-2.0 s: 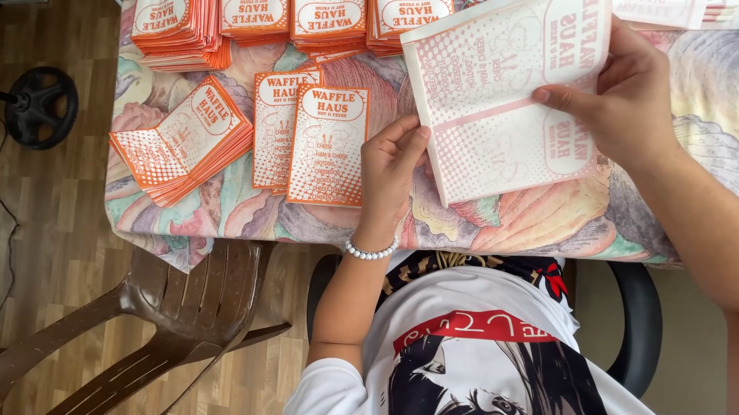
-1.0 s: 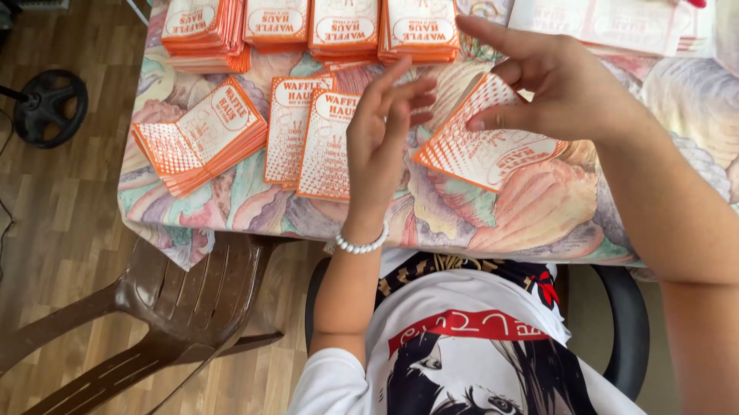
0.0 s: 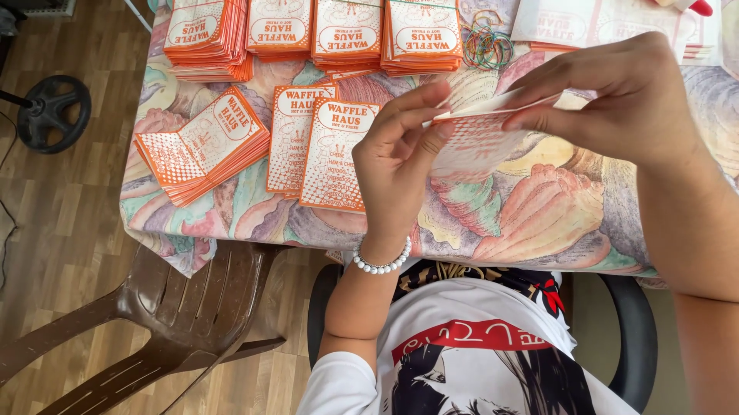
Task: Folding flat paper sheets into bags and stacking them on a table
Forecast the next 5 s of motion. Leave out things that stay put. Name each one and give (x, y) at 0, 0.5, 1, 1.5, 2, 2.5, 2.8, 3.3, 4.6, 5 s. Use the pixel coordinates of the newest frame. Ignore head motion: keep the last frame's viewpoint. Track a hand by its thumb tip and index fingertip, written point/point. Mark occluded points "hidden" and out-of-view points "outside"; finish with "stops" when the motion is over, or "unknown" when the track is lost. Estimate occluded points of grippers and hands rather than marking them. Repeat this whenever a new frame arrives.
orange and white Waffle Haus paper bag: (485, 138) (445, 165) (436, 172) (469, 151) (470, 169) (461, 177) (466, 183) (489, 172) (495, 135) (498, 132)
left hand: (449, 125)/(447, 116) (429, 112)/(439, 79) (431, 123)/(433, 66) (428, 126)/(432, 110) (433, 135)/(442, 126) (414, 137)/(415, 129) (416, 141)/(413, 126) (430, 138)/(432, 136) (448, 164)/(452, 137) (455, 164)/(453, 132)
right hand: (505, 126)/(509, 100) (502, 193)/(493, 139) (497, 218)/(483, 193) (490, 139)/(495, 94) (489, 133)/(502, 124) (499, 125)/(509, 108) (515, 126)/(503, 69) (486, 105)/(491, 84) (500, 170)/(485, 169) (504, 168)/(490, 169)

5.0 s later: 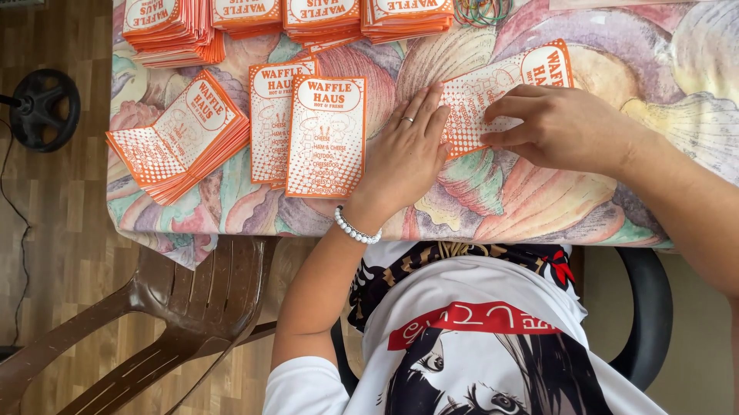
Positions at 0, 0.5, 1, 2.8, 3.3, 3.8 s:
orange and white Waffle Haus paper bag: (499, 99) (491, 109) (499, 102) (305, 113) (297, 115) (297, 115)
left hand: (450, 142)/(447, 106) (448, 147)/(442, 116) (447, 148)/(453, 103) (355, 79)/(342, 56) outside outside
right hand: (504, 143)/(489, 145) (458, 103)/(450, 77) (516, 116)/(534, 40) outside outside outside

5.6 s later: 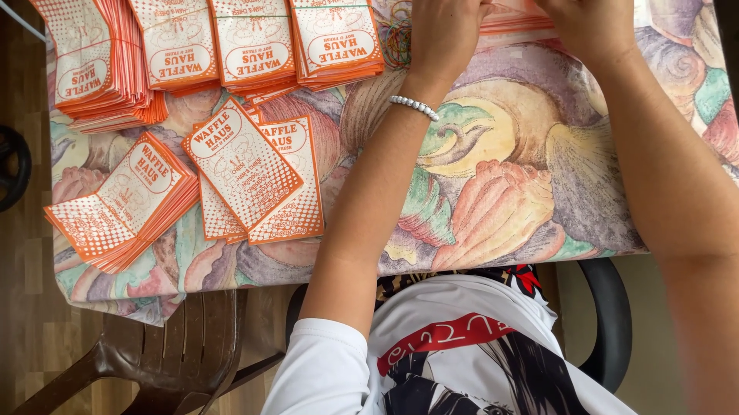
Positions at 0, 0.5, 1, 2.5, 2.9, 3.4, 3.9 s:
flat white printed paper sheet: (514, 5) (498, 2) (517, 46) (430, 78) (420, 77) (417, 80) (412, 86)
left hand: (484, 5)/(479, 12) outside/(451, 13) (465, 6)/outside (335, 100)/(326, 77) (332, 97)/(324, 82) (329, 99)/(320, 75) (325, 103)/(332, 93)

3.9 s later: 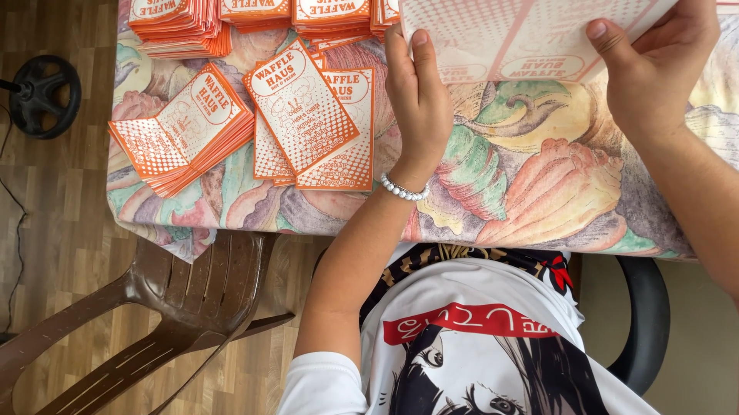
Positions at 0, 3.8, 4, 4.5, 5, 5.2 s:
flat white printed paper sheet: (517, 29) (550, 116) (545, 163) (521, 163) stops
left hand: (417, 37)/(423, 30) (434, 124)/(431, 153) (422, 112)/(419, 87) (433, 103)/(442, 100) (434, 112)/(440, 114) (432, 114)/(450, 112)

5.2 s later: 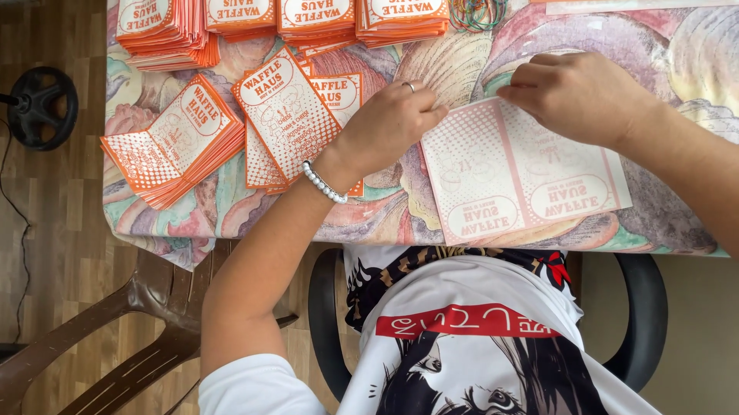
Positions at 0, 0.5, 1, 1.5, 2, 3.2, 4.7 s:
left hand: (424, 115)/(442, 113) (436, 117)/(438, 123) (439, 114)/(430, 124) (421, 119)/(416, 140) (409, 118)/(419, 140) (459, 139)/(477, 97) (504, 115)/(523, 90)
right hand: (528, 92)/(511, 96) (529, 104)/(483, 97) (521, 108)/(472, 107) (518, 109)/(469, 107) (519, 107)/(471, 107) (524, 99)/(532, 98) (565, 82)/(579, 87)

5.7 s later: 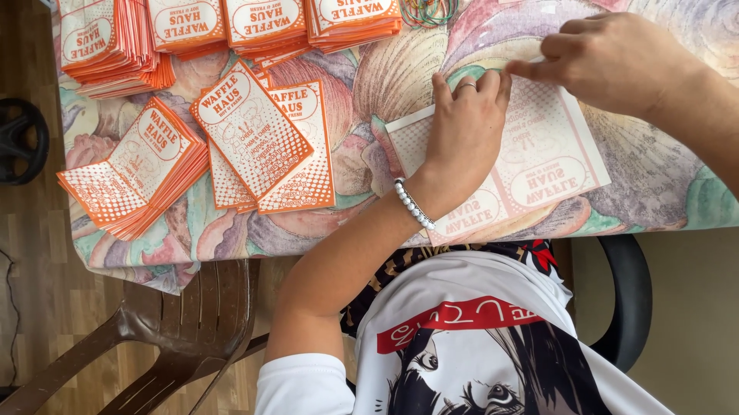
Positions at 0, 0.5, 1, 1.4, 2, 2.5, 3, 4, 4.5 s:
flat white printed paper sheet: (499, 152) (496, 150) (505, 149) (515, 134) (529, 118) (481, 170) stops
left hand: (486, 108)/(505, 71) (492, 97)/(491, 113) (498, 62)/(510, 48) (500, 58)/(502, 53) (409, 116)/(423, 131) (410, 141)/(414, 160) (387, 148)/(392, 113) (405, 148)/(401, 104) (400, 145)/(400, 105)
right hand: (559, 66)/(513, 66) (565, 60)/(552, 61) (630, 23)/(602, 7) outside (572, 42)/outside (421, 83)/(415, 58) (408, 100)/(404, 99) (412, 100)/(403, 95) (416, 107)/(402, 106)

